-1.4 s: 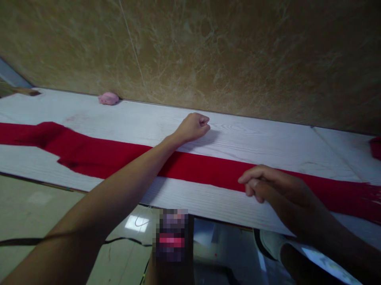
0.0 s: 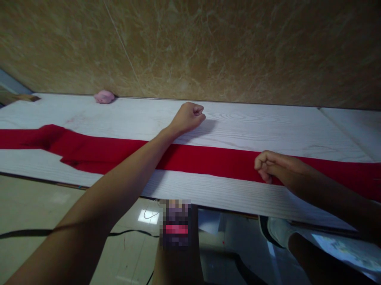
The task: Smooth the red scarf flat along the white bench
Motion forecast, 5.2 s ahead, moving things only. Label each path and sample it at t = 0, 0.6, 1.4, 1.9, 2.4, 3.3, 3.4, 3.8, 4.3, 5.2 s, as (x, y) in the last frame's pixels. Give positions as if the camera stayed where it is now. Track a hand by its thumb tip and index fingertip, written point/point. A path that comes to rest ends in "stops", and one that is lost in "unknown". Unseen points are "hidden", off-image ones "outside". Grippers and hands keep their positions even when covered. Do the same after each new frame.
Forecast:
right hand: (260, 167)/(258, 173) (253, 166)/(254, 172) (251, 166)/(256, 176) (252, 166)/(256, 177) (252, 163)/(265, 180) (256, 164)/(268, 181) (257, 164)/(268, 180) (256, 174)/(260, 179) (252, 165)/(264, 180) (259, 170)/(266, 176)

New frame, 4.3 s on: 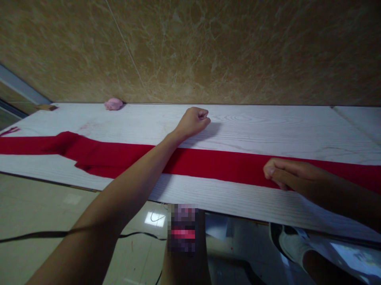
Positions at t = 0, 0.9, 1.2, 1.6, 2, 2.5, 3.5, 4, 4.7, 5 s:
right hand: (260, 169)/(274, 184) (267, 174)/(275, 181) (265, 175)/(270, 182) (267, 174)/(273, 184) (264, 168)/(270, 182) (263, 170)/(270, 183) (264, 173)/(270, 184) (264, 173)/(270, 184) stops

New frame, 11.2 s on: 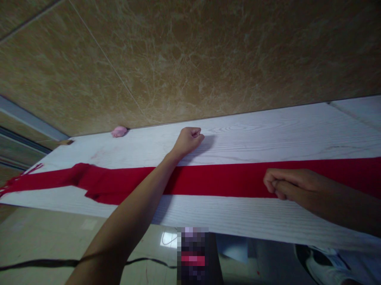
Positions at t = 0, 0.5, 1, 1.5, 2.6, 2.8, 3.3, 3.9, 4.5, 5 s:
long red fringed scarf: (185, 180) (185, 180) (185, 180) (185, 180) (185, 180) (185, 180) (153, 182) (156, 181) (173, 181) (177, 157)
left hand: (200, 137)/(192, 139) (200, 137)/(192, 139) (199, 137)/(192, 139) (199, 137)/(192, 139) (224, 145)/(222, 146) (222, 152)/(226, 139) (204, 178)/(197, 157) (203, 180)/(196, 156) (160, 177)/(157, 159) (146, 160)/(150, 151)
right hand: (265, 186)/(275, 197) (264, 185)/(274, 196) (264, 185)/(274, 196) (266, 185)/(275, 197) (234, 176)/(226, 155) (226, 181)/(222, 155) (228, 181)/(224, 157) (227, 182)/(223, 158) (266, 177)/(259, 154) (287, 150)/(282, 136)

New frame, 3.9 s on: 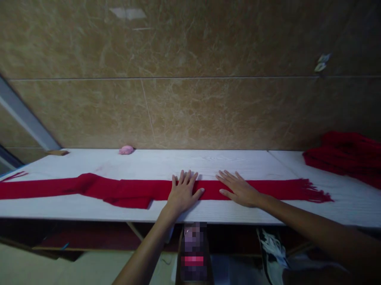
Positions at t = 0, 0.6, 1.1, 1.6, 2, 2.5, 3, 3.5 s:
long red fringed scarf: (167, 190) (180, 190) (181, 174) (183, 163) (187, 164) (176, 163) stops
left hand: (203, 189)/(197, 174) (172, 186)/(169, 173) (155, 175)/(157, 168) (159, 164)/(157, 158) (173, 157)/(169, 150) (207, 156)/(204, 151) (208, 162)/(203, 155) unknown
right hand: (218, 191)/(214, 177) (240, 189)/(235, 176) (250, 175)/(247, 167) (243, 166)/(242, 159) (244, 166)/(243, 159) (245, 161)/(245, 155) stops

